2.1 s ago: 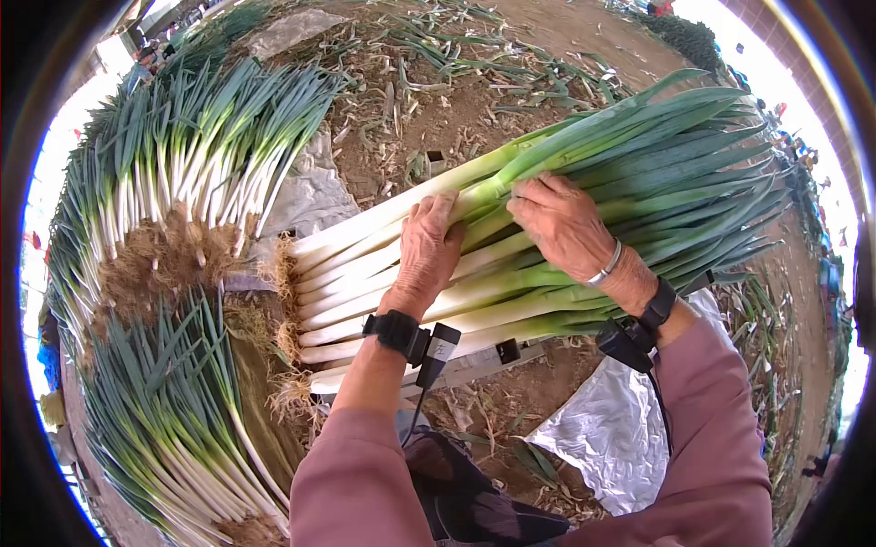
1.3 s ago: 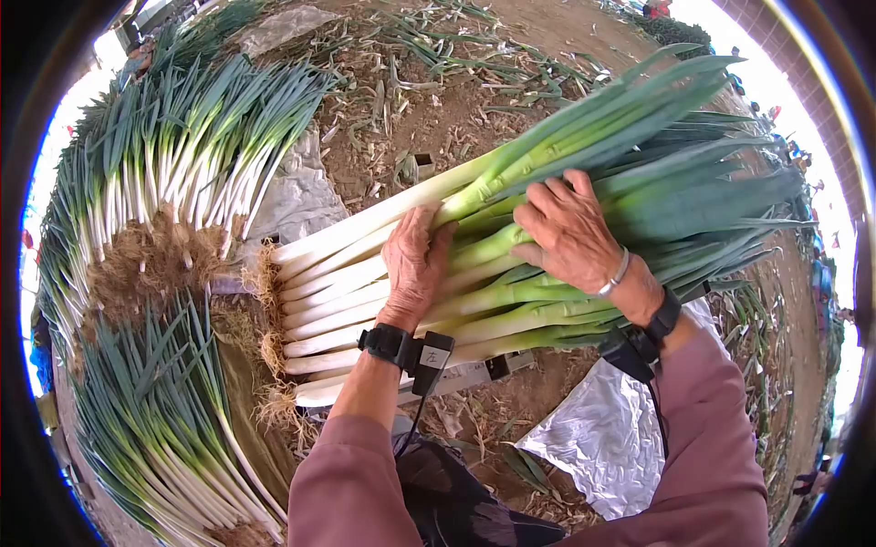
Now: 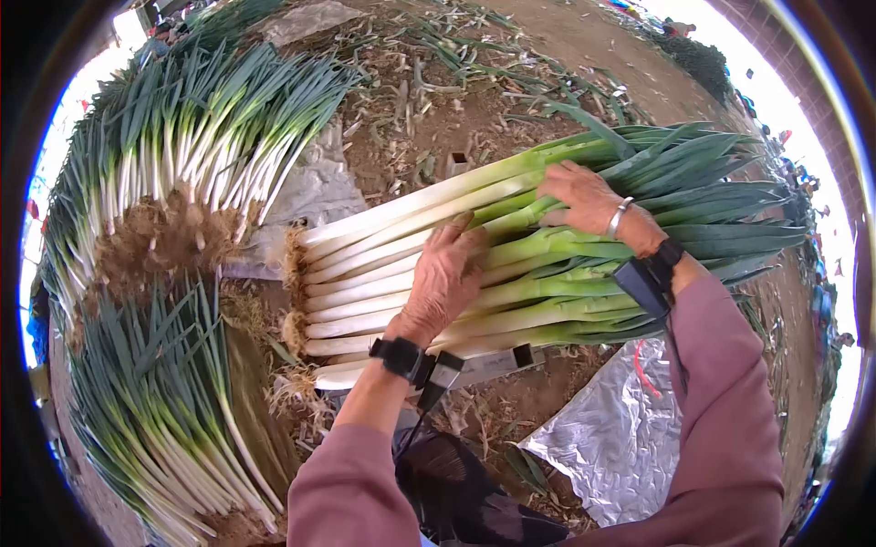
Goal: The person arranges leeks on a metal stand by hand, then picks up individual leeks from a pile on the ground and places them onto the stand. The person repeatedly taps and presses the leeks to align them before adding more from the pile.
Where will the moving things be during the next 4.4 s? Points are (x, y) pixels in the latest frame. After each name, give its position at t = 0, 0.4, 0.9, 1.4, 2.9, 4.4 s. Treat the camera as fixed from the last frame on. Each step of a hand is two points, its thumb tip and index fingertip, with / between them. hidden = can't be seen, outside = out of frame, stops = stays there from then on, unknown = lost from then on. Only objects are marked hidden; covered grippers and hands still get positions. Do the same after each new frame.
thick leek with pale green neck: (513, 219) (492, 224) stops
left hand: (480, 255)/(486, 224) (422, 279)/(420, 244) (394, 307)/(374, 264) (399, 322)/(374, 271) (396, 328)/(371, 276) (330, 350)/(322, 315)
right hand: (553, 225)/(544, 195) (533, 229)/(523, 192) (508, 259)/(492, 215) (497, 270)/(486, 218) (717, 166)/(734, 163) (466, 327)/(448, 264)

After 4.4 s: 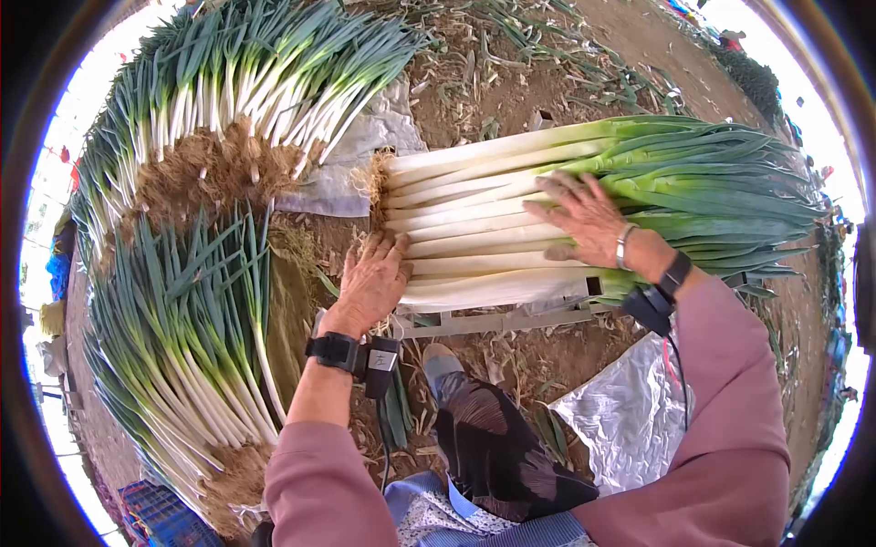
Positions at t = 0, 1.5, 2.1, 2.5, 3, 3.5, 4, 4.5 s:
left hand: (406, 267)/(401, 234) (431, 273)/(419, 264) (433, 276)/(424, 249) (430, 275)/(422, 252) (433, 271)/(420, 242) (434, 261)/(419, 224) (438, 268)/(418, 228) (423, 287)/(417, 265)
right hand: (542, 258)/(530, 202) (555, 238)/(563, 224) (553, 244)/(557, 224) (541, 249)/(539, 211) (542, 247)/(537, 217) (532, 239)/(535, 199) (552, 207)/(557, 168) (549, 207)/(552, 166)

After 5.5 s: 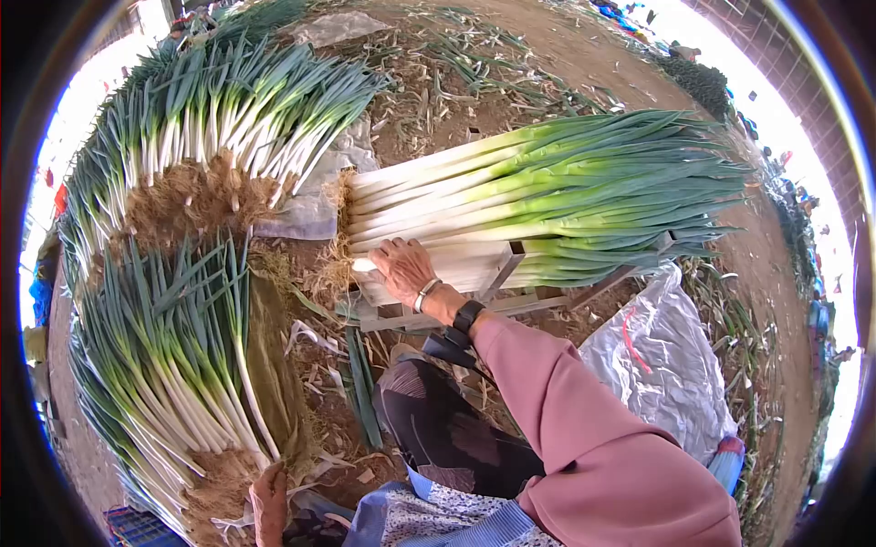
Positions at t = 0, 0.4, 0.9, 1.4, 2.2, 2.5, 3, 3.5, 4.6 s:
small bunch of leeks: hidden hidden hidden (182, 376) (182, 376) (182, 376) (179, 358) (226, 375) (201, 408)
left hand: (284, 474)/(281, 468) (279, 473)/(277, 463) (225, 485)/(221, 473) (222, 517)/(213, 508) (256, 524)/(244, 503) (250, 525)/(239, 502) (252, 531)/(240, 506) (276, 524)/(266, 500) (277, 521)/(269, 497)
right hand: (371, 275)/(376, 259) (380, 278)/(376, 261) (267, 312)/(272, 291) (310, 460)/(312, 451) (231, 429)/(230, 424) (194, 417)/(190, 395) (202, 404)/(203, 372) (273, 394)/(268, 406) (308, 378)/(317, 392)

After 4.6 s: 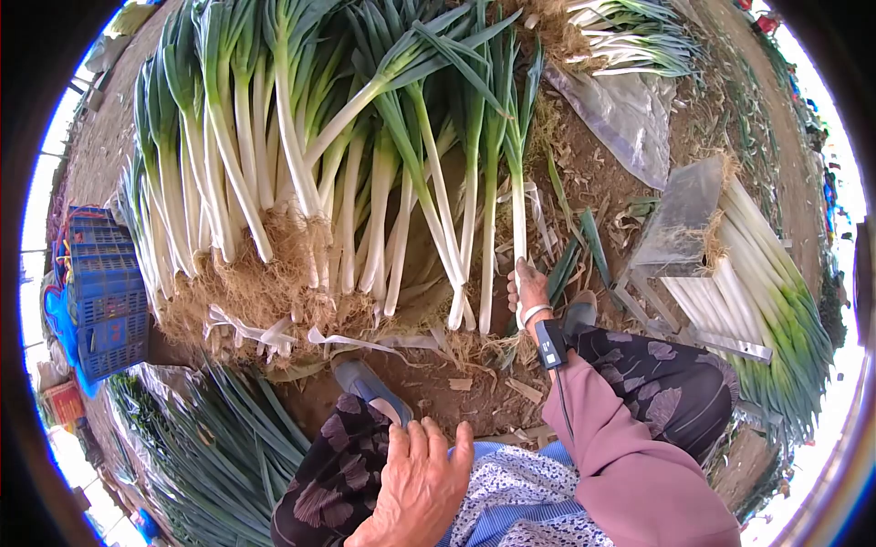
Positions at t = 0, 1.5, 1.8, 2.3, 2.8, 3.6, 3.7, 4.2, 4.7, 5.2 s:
thick straight leek: (516, 171) (520, 180) (519, 181) (503, 187) (462, 186) (403, 126) (262, 145) (150, 259) (152, 283) (227, 381)
leek with splayed leaves: (370, 93) (370, 93) (370, 93) (370, 93) (370, 93) (370, 93) (370, 93) (370, 93) (452, 195) outside
left hand: (449, 463)/(459, 421) (457, 476)/(467, 433) (449, 473)/(456, 433) (454, 483)/(461, 441) (439, 485)/(442, 445) (426, 442)/(371, 375) (375, 430)/(363, 390) (291, 411)/(307, 399) (305, 417)/(317, 410) (404, 491)/(402, 446)
right hand: (522, 257)/(513, 276) (490, 250)/(492, 253) (503, 251)/(521, 247) (473, 239)/(476, 243) (430, 244)/(433, 244) (335, 286)/(342, 278) (253, 334)/(261, 302) (357, 141)/(351, 152) (449, 237)/(466, 230) (386, 355)/(386, 349)

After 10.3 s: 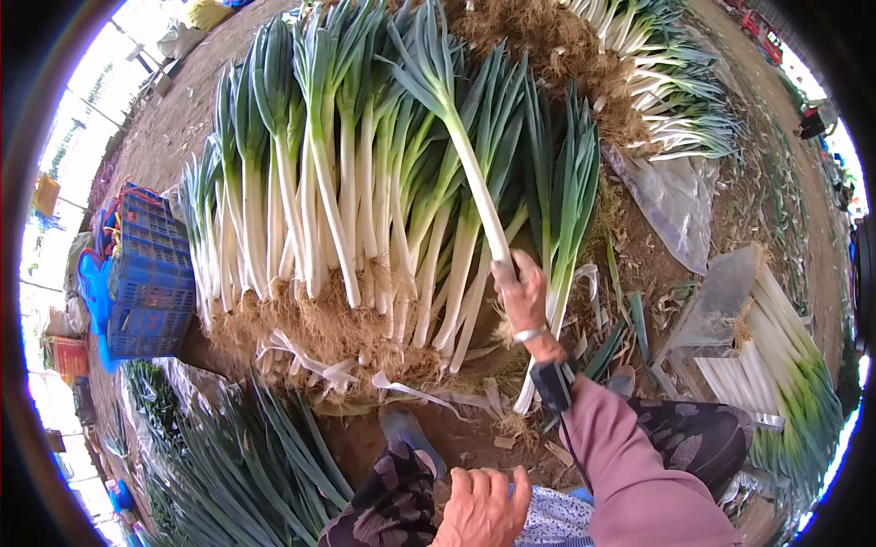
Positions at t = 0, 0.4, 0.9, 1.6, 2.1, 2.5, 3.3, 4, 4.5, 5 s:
long slightly curved leek: (465, 153) (526, 189) (556, 266) (568, 279) stops
long leek with fanned leaves: (323, 175) (323, 175) (323, 175) (323, 175) (360, 193) (417, 190) (412, 174) (557, 278) (555, 287) (555, 287)
leek with bushy roots: hidden hidden hidden (508, 235) (508, 235) (508, 235) (508, 235) (508, 235) (503, 246) (409, 371)
left hand: (502, 505)/(512, 467) (512, 524)/(523, 491) (502, 525)/(518, 493) (498, 533)/(506, 499) (496, 523)/(501, 488) (511, 536)/(522, 500) (500, 531)/(506, 497) (516, 541)/(524, 508) (494, 535)/(499, 500) (386, 475)/(340, 439)
right hand: (493, 265)/(498, 265) (574, 330)/(576, 322) (560, 363)/(566, 365) (456, 287)/(468, 272) (452, 223)/(440, 232) (529, 282)/(510, 282) (447, 274)/(464, 269) (525, 369)/(534, 367) (478, 275)/(488, 277) (329, 495)/(313, 468)

